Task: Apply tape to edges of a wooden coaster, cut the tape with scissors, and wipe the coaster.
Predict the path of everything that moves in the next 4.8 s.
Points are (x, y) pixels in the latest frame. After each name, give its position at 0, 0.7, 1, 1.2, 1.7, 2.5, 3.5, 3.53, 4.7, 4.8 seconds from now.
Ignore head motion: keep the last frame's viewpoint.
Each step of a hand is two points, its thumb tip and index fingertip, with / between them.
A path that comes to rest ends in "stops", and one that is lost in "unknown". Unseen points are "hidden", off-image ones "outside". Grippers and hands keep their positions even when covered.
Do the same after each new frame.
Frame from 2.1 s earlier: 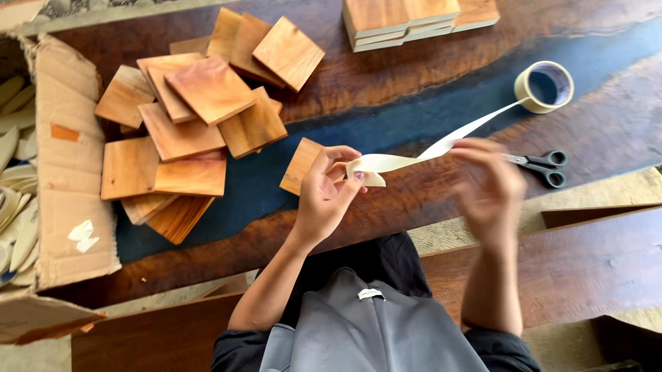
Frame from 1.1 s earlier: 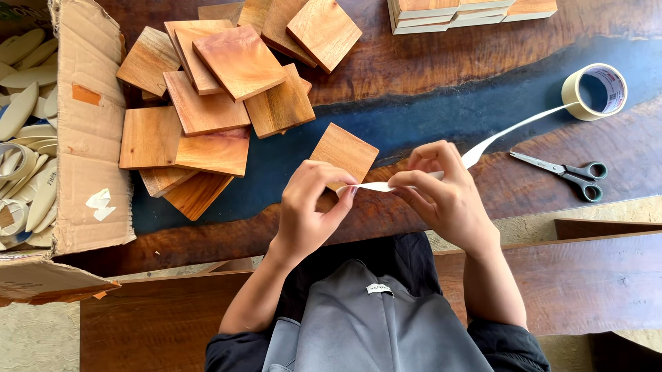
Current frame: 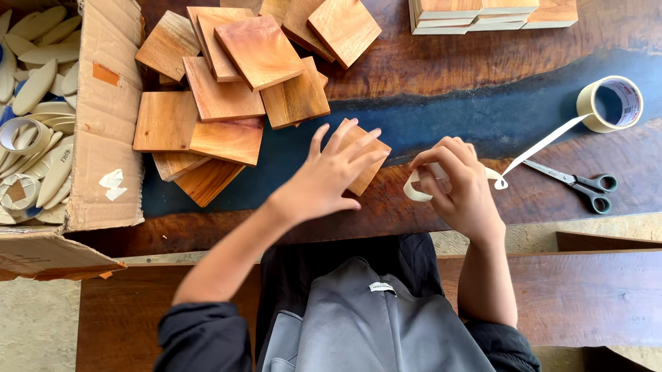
square wooden coaster: (359, 157) (389, 158) (396, 155) (396, 158) (389, 158) stops
masking tape strip from a roll: (493, 178) (491, 163) (489, 165) (480, 173) stops
left hand: (356, 208)/(384, 156) (363, 185)/(393, 152) (374, 166)/(383, 147) (381, 174)/(384, 162) (379, 180)/(384, 180) (379, 186)/(383, 190) (375, 190)/(385, 196) stops
right hand: (421, 166)/(417, 168) (419, 181)/(429, 183) (411, 177)/(429, 167) (414, 190)/(412, 189) (390, 189)/(396, 190) (393, 189)/(399, 195) (392, 188)/(399, 194) (391, 189)/(399, 195) (392, 183)/(405, 187) (396, 184)/(408, 185)

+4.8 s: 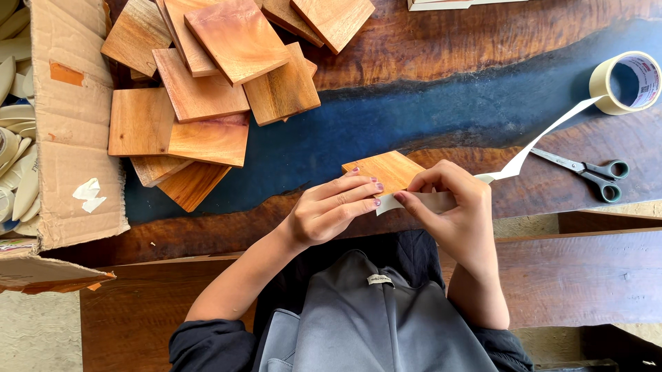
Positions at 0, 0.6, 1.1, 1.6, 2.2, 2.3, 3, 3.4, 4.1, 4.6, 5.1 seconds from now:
square wooden coaster: (386, 175) (386, 173) (389, 174) (388, 174) (388, 174) (387, 174) (386, 174) (386, 174) (374, 189) stops
masking tape strip from a roll: (485, 178) (488, 173) (500, 177) (501, 175) (504, 174) (503, 173) (501, 173) (502, 172) (483, 174) (478, 173) (462, 170)
left hand: (371, 200)/(382, 204) (372, 198)/(380, 204) (372, 200)/(377, 205) (373, 202)/(378, 207) (372, 201)/(378, 208) (372, 201)/(377, 208) (370, 203)/(375, 210) (371, 203)/(376, 208) (351, 207)/(352, 207) (351, 218)/(361, 220) (356, 219)/(359, 222)
right hand: (396, 190)/(409, 191) (409, 189)/(422, 181) (426, 184)/(434, 169) (424, 181)/(428, 174) (431, 177)/(429, 174) (429, 177)/(428, 176) (427, 178)/(427, 176) (427, 177)/(428, 177) (412, 190)/(409, 188) (409, 197)/(407, 193) (364, 246)/(359, 225)

